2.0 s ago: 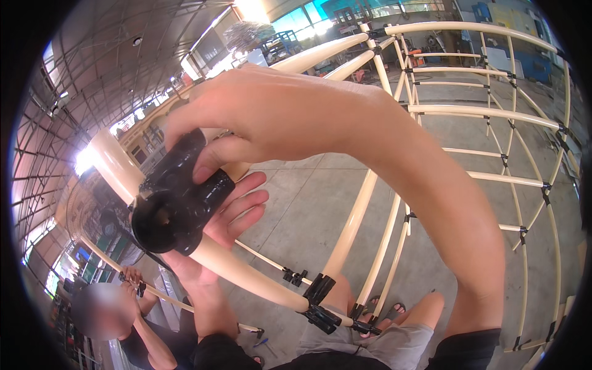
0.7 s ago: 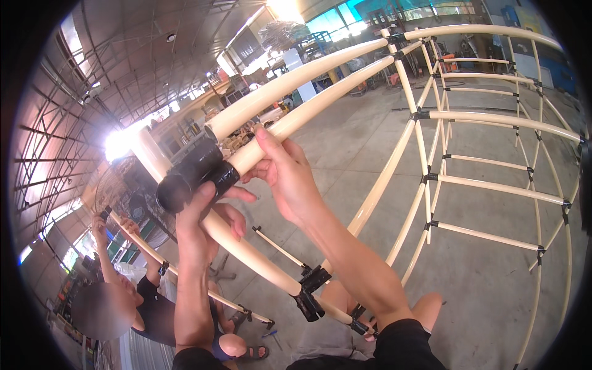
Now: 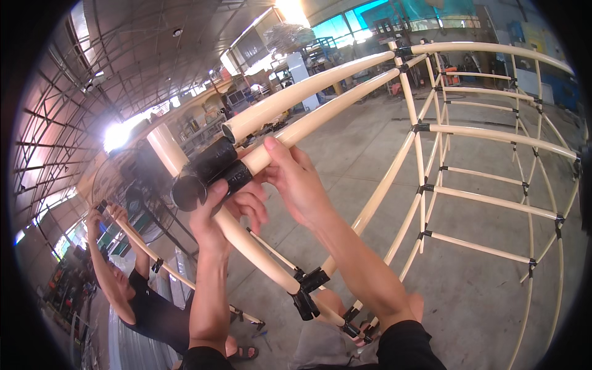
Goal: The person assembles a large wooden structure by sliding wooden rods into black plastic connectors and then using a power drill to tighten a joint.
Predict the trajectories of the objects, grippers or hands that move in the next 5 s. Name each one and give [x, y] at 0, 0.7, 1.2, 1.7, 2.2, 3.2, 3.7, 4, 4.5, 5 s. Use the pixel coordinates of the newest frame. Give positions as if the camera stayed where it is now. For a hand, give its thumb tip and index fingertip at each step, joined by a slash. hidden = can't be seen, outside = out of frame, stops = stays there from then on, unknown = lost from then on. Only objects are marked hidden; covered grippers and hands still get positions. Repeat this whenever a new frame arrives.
long cream pole with connectors: [261, 259] [253, 259] [251, 254] [235, 253] [260, 256] [255, 252] stops
black two-socket corner connector: [203, 171] [209, 177] [198, 192] [191, 160] [172, 179] [182, 156] [176, 161] [178, 164] [186, 165] [190, 163]
cream rod: [305, 88] [305, 88] [305, 88] hidden hidden [296, 93] [292, 92] [290, 90] [290, 93] [294, 92]
cream rod: [319, 116] [275, 143] stops
left hand: [217, 185]/[246, 159] [223, 204]/[249, 153] [222, 217]/[235, 182] [191, 193]/[236, 161] [174, 179]/[218, 154] [150, 162]/[203, 136] [154, 164]/[195, 140] [148, 173]/[200, 140] [149, 169]/[199, 133] [145, 165]/[209, 126]
right hand: [274, 136]/[256, 144] [238, 174]/[231, 148] [223, 206]/[223, 174] [216, 170]/[185, 152] [204, 161]/[168, 147] [262, 122]/[256, 108] [257, 120]/[254, 106] stops

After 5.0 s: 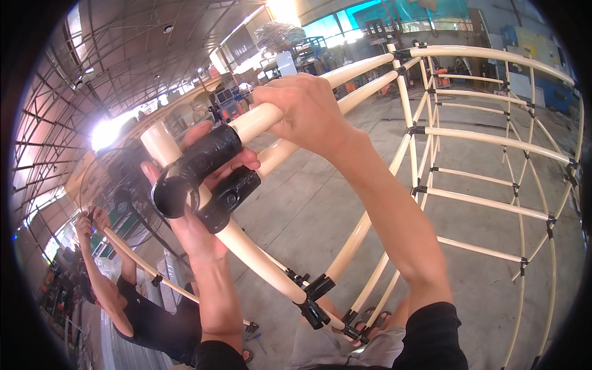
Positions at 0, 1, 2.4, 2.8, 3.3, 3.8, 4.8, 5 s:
long cream pole with connectors: [263, 266] [275, 273] [271, 273] [267, 272] [274, 268] [278, 265] stops
black two-socket corner connector: [192, 169] [197, 172] [174, 154] [169, 149] [186, 155] [204, 146] [222, 135] [225, 135]
cream rod: [305, 94] [310, 95] [289, 110] [289, 110] [289, 110] [305, 87] [306, 88] hidden
cream rod: [285, 150] [285, 150] [319, 141] [324, 134] [323, 131] [317, 122] [335, 115] [312, 124]
left hand: [142, 172]/[212, 128] [137, 166]/[223, 134] [141, 162]/[184, 139] [141, 161]/[168, 146] [155, 154]/[198, 132] [150, 158]/[203, 123] [162, 142]/[229, 105] [169, 128]/[225, 102]
right hand: [263, 118]/[265, 107] [262, 124]/[265, 111] [246, 166]/[238, 153] [245, 163]/[240, 151] [260, 148]/[245, 150] [337, 90]/[310, 97] [316, 79]/[303, 95] [316, 81]/[306, 89]

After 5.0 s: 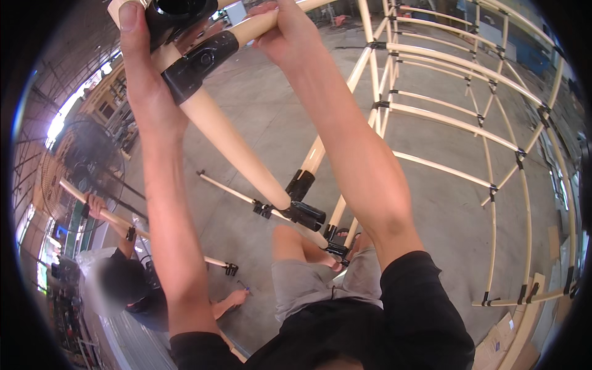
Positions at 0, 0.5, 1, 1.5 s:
long cream pole with connectors: [244, 160] [249, 157] [221, 156] [269, 161]
black two-socket corner connector: [178, 17] outside outside outside
right hand: outside outside outside outside/[298, 12]

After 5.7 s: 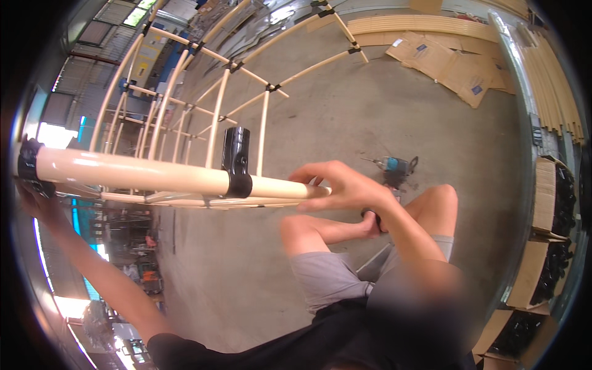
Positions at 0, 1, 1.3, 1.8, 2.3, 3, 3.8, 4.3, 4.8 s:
long cream pole with connectors: [204, 181] [237, 238] [224, 230] [280, 232] [282, 241] [233, 218] [200, 206] [192, 192] [190, 198]
black two-socket corner connector: [237, 163] [237, 163] [237, 163] [237, 163] [237, 163] [237, 163] [237, 163] [212, 181] [204, 185]
right hand: [303, 205]/[297, 182] [306, 198]/[288, 183] [271, 238]/[271, 235] [264, 230]/[263, 226] [256, 235]/[255, 229] [246, 227]/[240, 205] [232, 215]/[232, 193] [222, 216]/[231, 198] [240, 224]/[235, 201]

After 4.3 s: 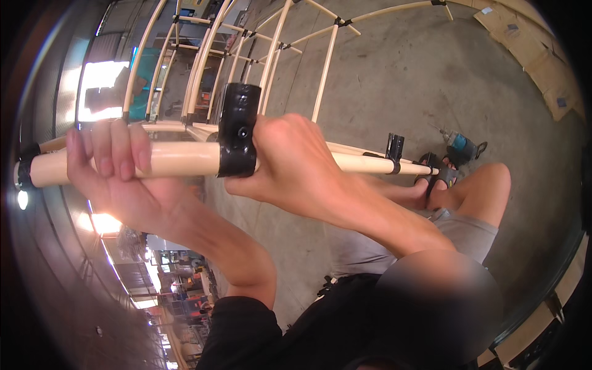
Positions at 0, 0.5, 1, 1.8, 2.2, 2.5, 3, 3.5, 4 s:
long cream pole with connectors: [199, 158] [194, 167] [201, 161] [342, 131] [282, 174] [210, 144] [227, 218] [259, 234] [269, 259]
black two-socket corner connector: [239, 131] [230, 138] [238, 139] [293, 83] [245, 144] [246, 121] [218, 179] [193, 148] [216, 180]
left hand: [70, 142]/[89, 172] [69, 147]/[88, 178] [88, 152]/[90, 130] [355, 200]/[357, 192] [256, 167]/[255, 158] [63, 153]/[69, 150] unknown
right hand: [240, 179]/[254, 157] [257, 194]/[257, 163] [257, 185]/[260, 154] [303, 85]/[272, 64] [233, 147]/[237, 114] [266, 197]/[243, 145] [165, 110]/[183, 138] [160, 107]/[208, 136] [256, 70]/[264, 111]

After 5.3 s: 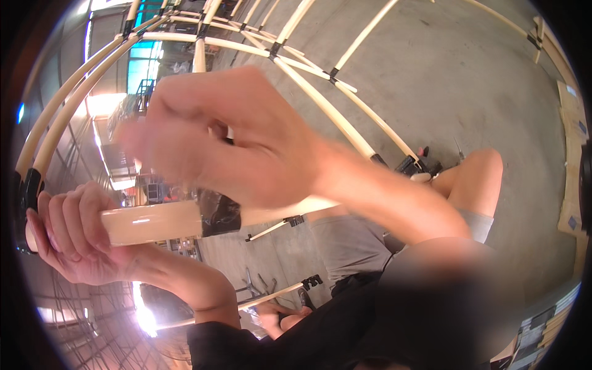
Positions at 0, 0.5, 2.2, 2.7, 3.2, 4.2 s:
long cream pole with connectors: [254, 216] [264, 204] hidden [270, 190] [279, 190] [138, 212]
black two-socket corner connector: [218, 211] [218, 211] [222, 213] [209, 233] [202, 238] [163, 241]
right hand: [174, 168]/[193, 156] [292, 223]/[311, 215] [200, 47]/[228, 108] [200, 40]/[225, 99] [194, 24]/[231, 82] [460, 178]/[479, 165]

